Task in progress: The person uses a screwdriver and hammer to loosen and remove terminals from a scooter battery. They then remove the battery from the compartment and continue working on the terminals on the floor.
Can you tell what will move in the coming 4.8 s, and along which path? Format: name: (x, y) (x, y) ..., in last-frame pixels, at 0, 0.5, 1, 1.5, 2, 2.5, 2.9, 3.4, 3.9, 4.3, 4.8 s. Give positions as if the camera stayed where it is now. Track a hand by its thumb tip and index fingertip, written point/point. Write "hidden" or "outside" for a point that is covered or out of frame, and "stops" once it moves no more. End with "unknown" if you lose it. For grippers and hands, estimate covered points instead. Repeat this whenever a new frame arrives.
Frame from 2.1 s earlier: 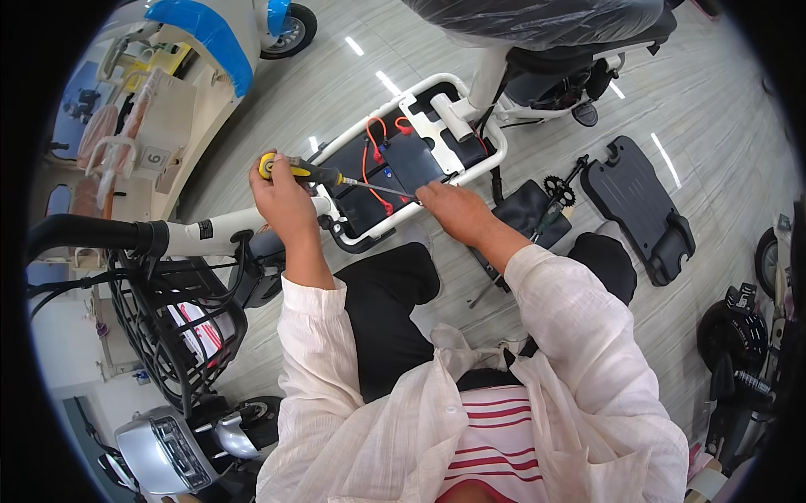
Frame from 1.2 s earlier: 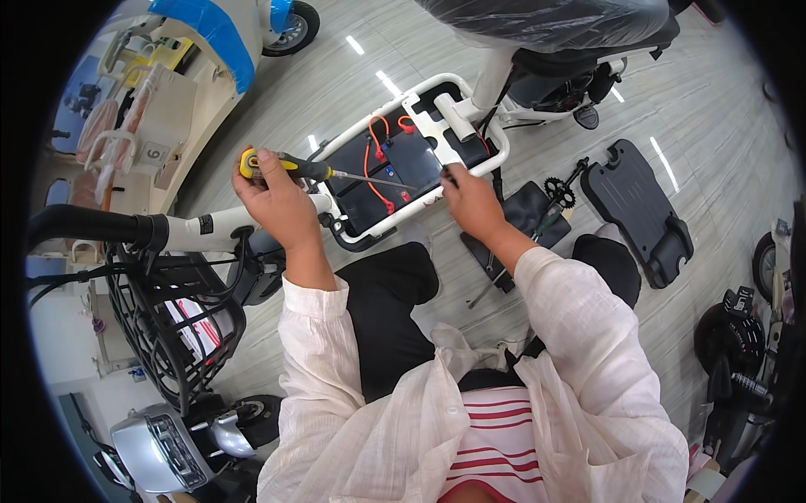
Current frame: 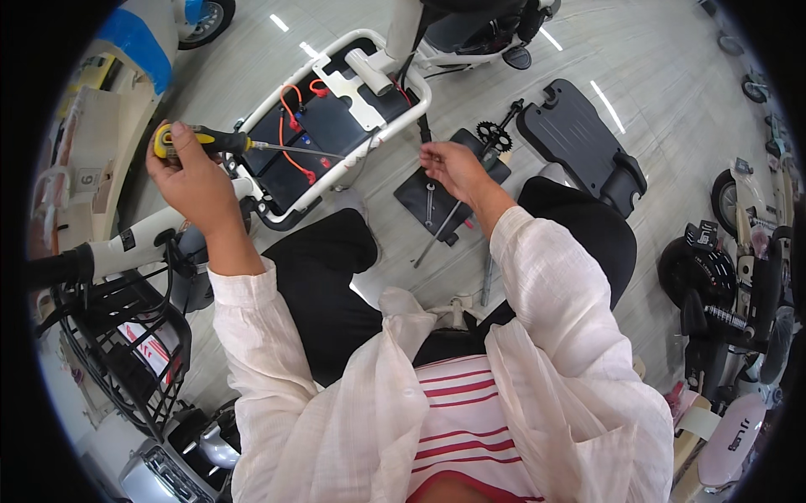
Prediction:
yellow and black screwdriver: (239, 143) (242, 144) (250, 136) (248, 138) (248, 137) (230, 110) (254, 102) (246, 109) stops
left hand: (178, 122)/(171, 127) (187, 118)/(181, 123) (202, 105)/(189, 109) (203, 107)/(187, 111) (202, 106)/(188, 110) (218, 95)/(191, 94) (244, 88)/(221, 82) (229, 96)/(207, 94) (230, 96)/(207, 94) (226, 98)/(203, 95) (224, 99)/(203, 97)
right hand: (429, 144)/(422, 149) (461, 208)/(457, 209) (450, 203)/(444, 206) (448, 210)/(443, 205) (452, 205)/(447, 202) (437, 158)/(439, 156) (493, 136)/(483, 138) (481, 137)/(470, 138) (481, 142)/(470, 143) stops

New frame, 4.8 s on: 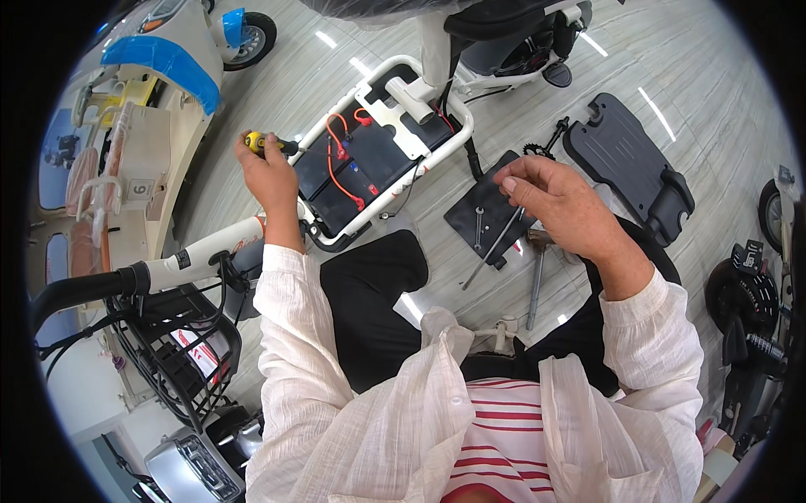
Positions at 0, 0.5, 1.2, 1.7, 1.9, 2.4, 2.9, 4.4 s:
metal hammer: (538, 265) (538, 265) (538, 265) (538, 265) (538, 265) (538, 265) (538, 264) (254, 153)
left hand: (269, 135)/(249, 132) (270, 134)/(250, 131) (275, 134)/(256, 127) (284, 139)/(269, 124) (272, 140)/(254, 137) (283, 135)/(263, 135) (285, 132)/(278, 133) (321, 131)/(312, 124)
right hand: (509, 183)/(502, 181) (508, 184)/(502, 182) (506, 184)/(502, 184) (507, 183)/(501, 185) (505, 184)/(501, 186) (502, 187)/(500, 188) (535, 240)/(541, 247) (299, 162)/(336, 159)

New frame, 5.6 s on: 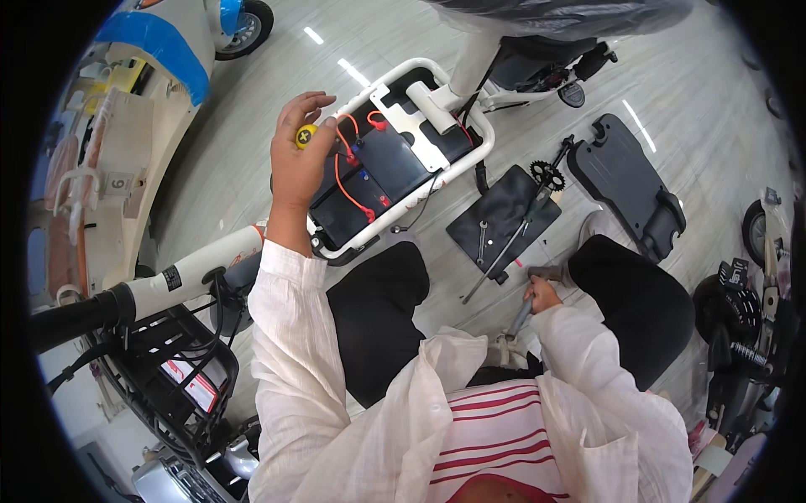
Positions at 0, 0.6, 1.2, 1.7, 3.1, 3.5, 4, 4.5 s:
yellow and black screwdriver: (315, 137) (288, 158) (290, 160) (292, 162) (286, 155) (300, 133) (308, 125) (318, 126)
metal hammer: (530, 298) (484, 272) (484, 272) (484, 272) (484, 272) (484, 272) (484, 272) (534, 304)
left hand: (331, 120)/(325, 98) (295, 146)/(305, 153) (296, 127)/(308, 125) (262, 140)/(278, 131) (256, 151)/(288, 157) (276, 122)/(306, 132) (284, 105)/(314, 118) (283, 111)/(314, 120)
right hand: (532, 270)/(528, 281) (458, 198)/(464, 184) (267, 149)/(277, 142) (260, 147)/(265, 138) (375, 188)/(358, 175) (373, 181)/(361, 170) (393, 92)/(385, 98) (532, 299)/(530, 299)

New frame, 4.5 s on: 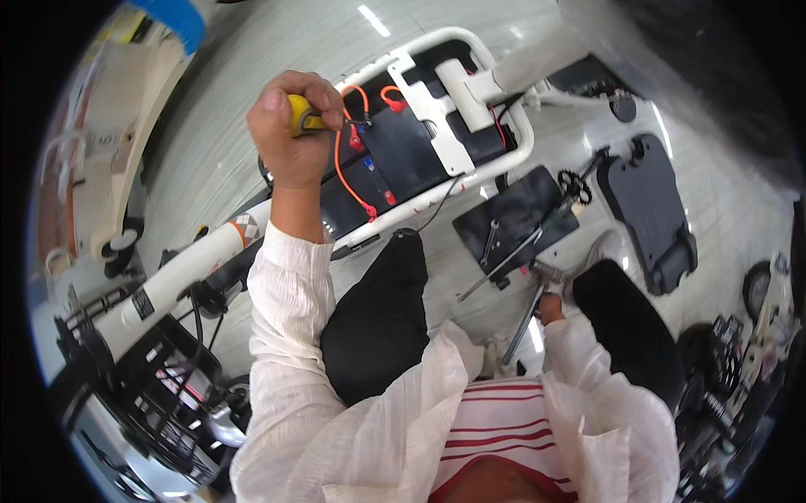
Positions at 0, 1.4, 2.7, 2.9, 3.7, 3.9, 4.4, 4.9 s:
yellow and black screwdriver: (317, 119) (323, 129) (301, 120) (326, 99) (293, 89) (295, 88) (284, 99) (302, 122)
metal hammer: (533, 304) (225, 151) (551, 282) (557, 286) (543, 287) stops
left hand: (265, 99)/(313, 107) (357, 94)/(338, 91) (327, 85)/(315, 97) (352, 72)/(338, 82) (344, 78)/(311, 66) (358, 77)/(310, 59) (342, 77)/(290, 66) (315, 115)/(286, 79)
right hand: (532, 301)/(530, 299) (388, 148)/(364, 87) (539, 288)/(540, 291) (550, 290)/(552, 293) (251, 111)/(271, 85) (252, 107)/(275, 93) (243, 137)/(259, 113) (346, 174)/(382, 106)

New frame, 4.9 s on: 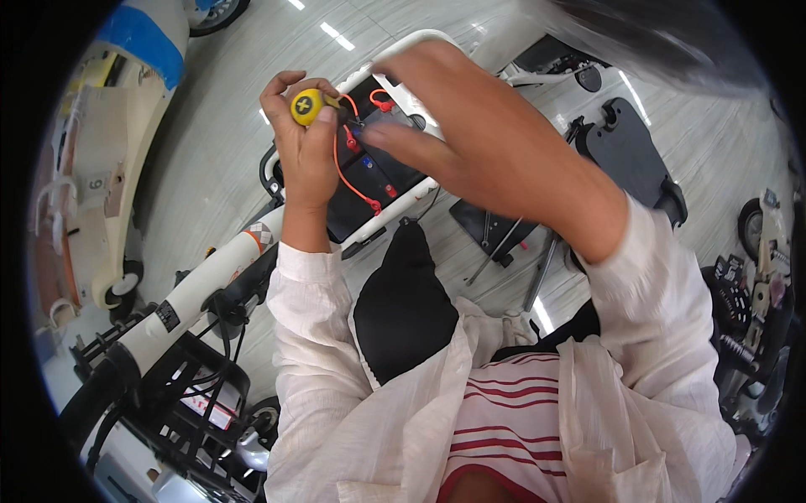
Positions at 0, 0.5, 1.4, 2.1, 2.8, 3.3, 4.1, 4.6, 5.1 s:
yellow and black screwdriver: (320, 111) (347, 111) (325, 105) (325, 102) (323, 95) (314, 107) stops
left hand: (333, 102)/(301, 75) (331, 109)/(329, 75) (322, 74)/(300, 58) (323, 67)/(292, 62) (308, 74)/(285, 63) (299, 84)/(260, 75) (296, 83)/(264, 78) (285, 89)/(255, 77) (289, 93)/(262, 78)
right hand: (379, 137)/(400, 85) (596, 167)/(593, 139) (654, 185)/(650, 163) (641, 185)/(640, 165) (642, 187)/(640, 166) (635, 196)/(640, 185) (616, 197)/(622, 186) (606, 200)/(616, 186) (605, 205)/(613, 189)

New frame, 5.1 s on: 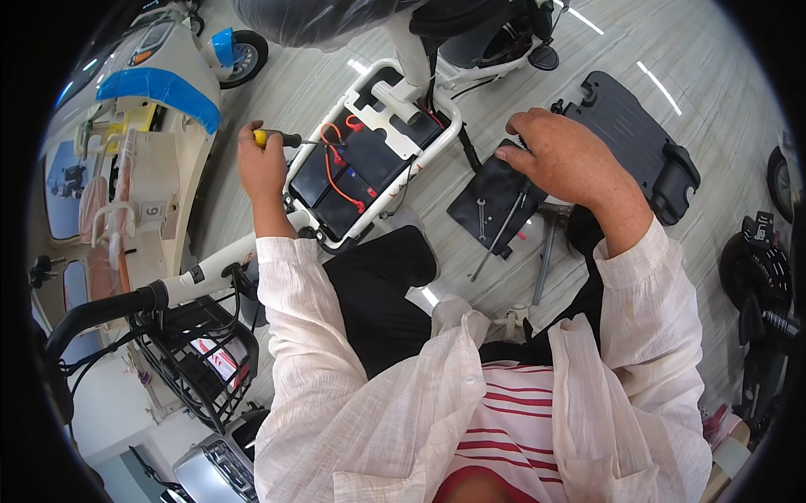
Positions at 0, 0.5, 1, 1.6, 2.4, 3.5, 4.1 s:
yellow and black screwdriver: (291, 140) (293, 138) (288, 143) (294, 140) (299, 139) (282, 129) (301, 127)
left hand: (273, 130)/(257, 123) (273, 124)/(259, 125) (267, 126)/(256, 129) (277, 129)/(260, 131) (286, 122)/(269, 125) (347, 152)/(339, 145) (356, 152)/(350, 154)
right hand: (506, 150)/(524, 136) (510, 155)/(522, 137) (509, 158)/(521, 140) (510, 161)/(523, 142) (503, 163)/(521, 148) (284, 135)/(280, 114) (311, 125)/(299, 108)

